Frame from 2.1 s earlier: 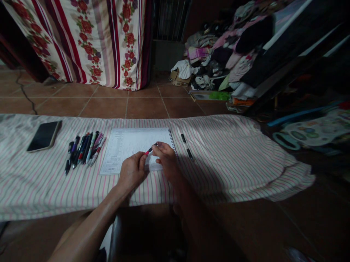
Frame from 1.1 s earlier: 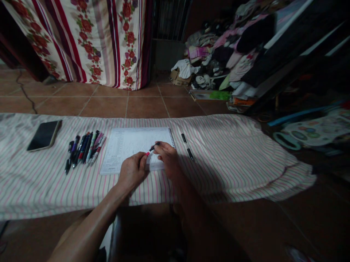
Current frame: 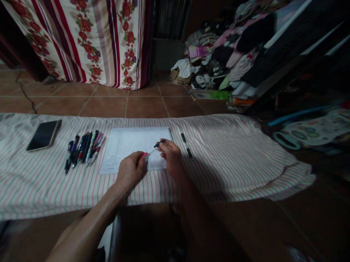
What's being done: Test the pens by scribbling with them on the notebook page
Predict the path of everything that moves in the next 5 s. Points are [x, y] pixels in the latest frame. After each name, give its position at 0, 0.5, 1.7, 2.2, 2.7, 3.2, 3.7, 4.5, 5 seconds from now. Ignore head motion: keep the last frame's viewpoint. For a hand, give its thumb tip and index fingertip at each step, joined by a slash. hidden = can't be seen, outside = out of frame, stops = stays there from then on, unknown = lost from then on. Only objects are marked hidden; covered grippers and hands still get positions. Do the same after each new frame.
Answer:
thin white ink refill: [152, 151] [153, 151] [151, 150] [151, 150] [151, 151] [151, 150] [153, 152] [158, 144] [150, 144]
right hand: [160, 143]/[160, 140] [163, 141]/[164, 138] [165, 146]/[167, 142] [164, 146]/[164, 143] [167, 145]/[164, 143] [157, 146]/[156, 151] [155, 145]/[157, 150] [167, 139]/[167, 140] [154, 144]/[154, 143]

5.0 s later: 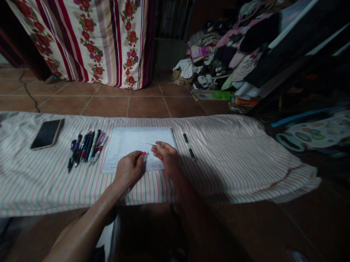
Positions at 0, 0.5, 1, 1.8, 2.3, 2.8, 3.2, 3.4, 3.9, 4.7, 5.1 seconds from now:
thin white ink refill: [153, 144] [149, 144] [146, 147] stops
right hand: [156, 144]/[156, 143] [151, 149]/[151, 145] [151, 152]/[149, 146] [156, 155]/[149, 146] [156, 153]/[150, 146] [156, 149]/[152, 145] [168, 144]/[165, 142] [169, 145]/[165, 142] [166, 147]/[162, 144] [169, 143]/[168, 142] [161, 146]/[160, 147]

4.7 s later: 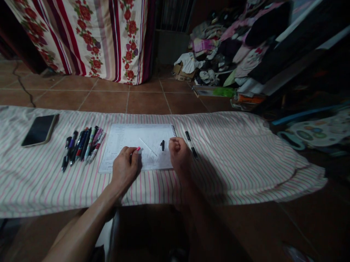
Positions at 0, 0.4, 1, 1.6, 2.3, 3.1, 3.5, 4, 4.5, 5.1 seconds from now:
thin white ink refill: [148, 147] [148, 147] [145, 146] [146, 147] [148, 143] [150, 137] [157, 139] [155, 143] [152, 145] [151, 145]
right hand: [171, 141]/[170, 140] [163, 144]/[162, 145] [151, 151]/[154, 150] [152, 152]/[154, 154] [154, 149]/[155, 151] [158, 146]/[157, 144] [166, 137]/[162, 136] [172, 134]/[168, 135] [167, 136]/[164, 137] [165, 137]/[162, 138]

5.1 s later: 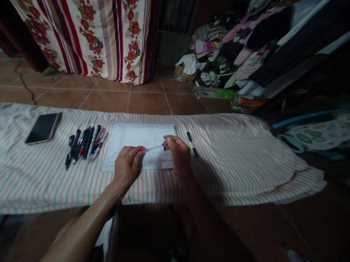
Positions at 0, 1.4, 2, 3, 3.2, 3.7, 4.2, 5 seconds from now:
black pen top section: [165, 147] [165, 147] [165, 147] [165, 147] [165, 147] [165, 144] [167, 145] [174, 138]
thin white ink refill: [155, 145] [152, 147] [151, 148] [150, 142] [149, 142] [150, 142] [150, 143] [152, 144]
right hand: [168, 138]/[164, 138] [158, 142]/[154, 142] [156, 143]/[152, 143] [168, 140]/[165, 137] [172, 143]/[169, 139] [164, 148]/[166, 143] [169, 149]/[167, 142] [170, 141]/[171, 140]

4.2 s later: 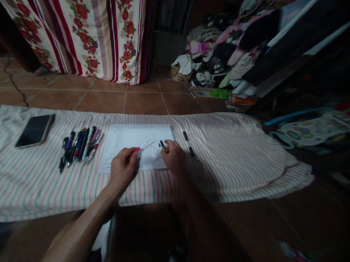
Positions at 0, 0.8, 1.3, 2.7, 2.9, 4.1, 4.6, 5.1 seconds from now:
pink pen barrel: [137, 149] [139, 150] [140, 151] [142, 153] stops
black pen top section: [163, 145] [169, 138] [167, 139] [167, 138] [166, 139] [165, 140] stops
thin white ink refill: [147, 143] [149, 145] [150, 145] [152, 147] stops
right hand: [166, 149]/[163, 142] [166, 141]/[167, 140] [166, 141]/[165, 138] [166, 139]/[167, 134] [166, 139]/[167, 134] [164, 140]/[165, 135] stops

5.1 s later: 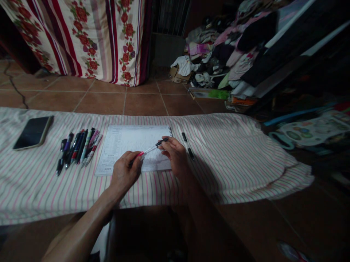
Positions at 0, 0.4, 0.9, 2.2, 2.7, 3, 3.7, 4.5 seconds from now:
black pen top section: [162, 142] [162, 142] [161, 142] [152, 147] stops
right hand: [162, 142]/[163, 138] [162, 141]/[163, 139] [161, 142]/[162, 139] [150, 149]/[151, 145] [149, 149]/[152, 147] [149, 149]/[152, 149] [147, 148]/[151, 145] [147, 149]/[150, 146]

